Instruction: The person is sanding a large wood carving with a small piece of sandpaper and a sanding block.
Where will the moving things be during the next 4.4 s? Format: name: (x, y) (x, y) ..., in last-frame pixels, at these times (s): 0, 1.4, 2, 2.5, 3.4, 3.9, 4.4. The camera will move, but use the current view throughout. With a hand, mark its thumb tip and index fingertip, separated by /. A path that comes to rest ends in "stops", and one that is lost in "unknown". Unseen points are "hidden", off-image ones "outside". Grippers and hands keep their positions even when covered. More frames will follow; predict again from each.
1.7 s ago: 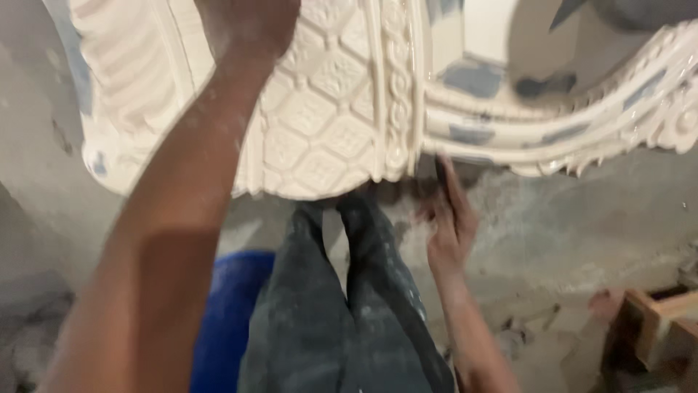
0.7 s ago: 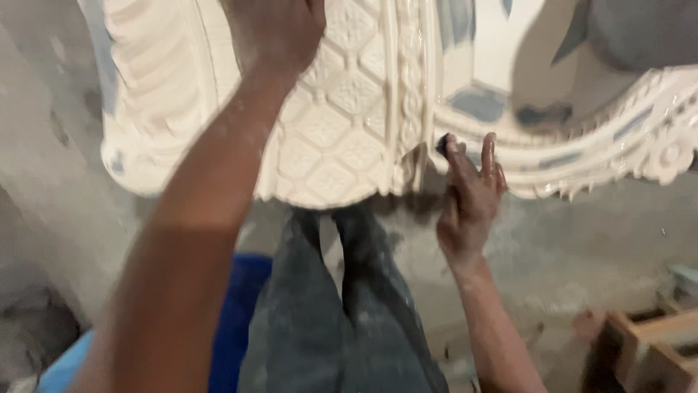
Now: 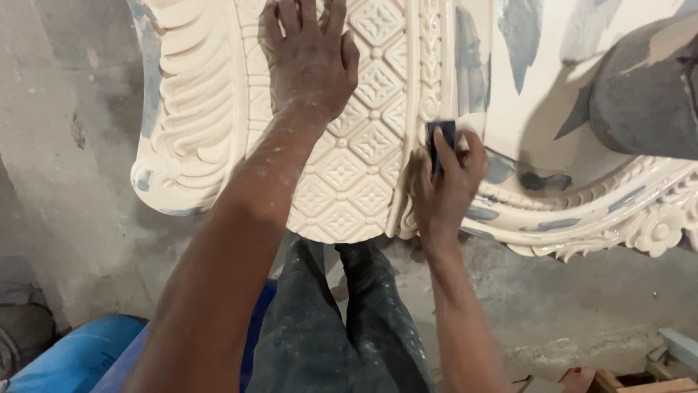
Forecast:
small dark folded sandpaper: (440, 140) hidden outside (430, 73) outside (434, 92) outside
right hand: (431, 152)/(439, 132) outside outside (417, 58)/(429, 60) outside (424, 79)/(428, 82) outside

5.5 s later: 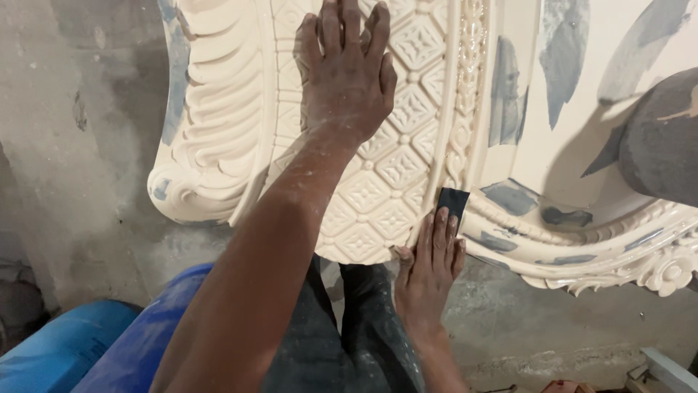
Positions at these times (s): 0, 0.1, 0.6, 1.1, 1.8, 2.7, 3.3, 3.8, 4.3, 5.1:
small dark folded sandpaper: (452, 204) (454, 180) (456, 67) (451, 109) (444, 162) (420, 288) (428, 248) (435, 208) (443, 165) (450, 85)
left hand: (387, 56)/(378, 2) (384, 58)/(377, 6) (388, 56)/outside (391, 61)/(385, 1) (391, 64)/(383, 14) (395, 52)/outside (394, 56)/(384, 1) (401, 53)/outside (401, 50)/outside (400, 44)/outside
right hand: (404, 246)/(431, 215) (407, 218)/(439, 186) (451, 113)/(464, 58) unknown

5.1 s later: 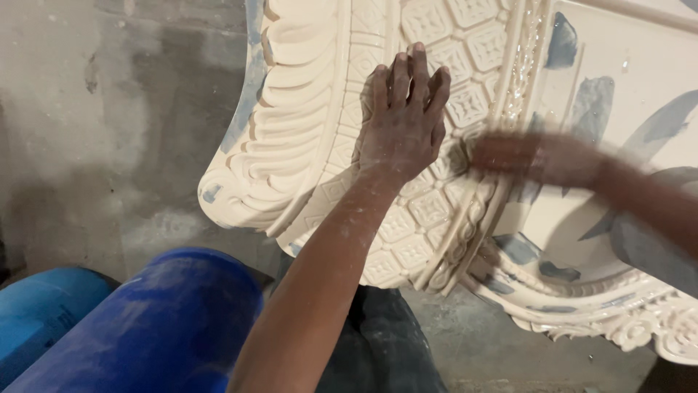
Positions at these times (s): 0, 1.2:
small dark folded sandpaper: (467, 153) (483, 100)
right hand: (496, 177)/(468, 166) (506, 119)/(483, 116)

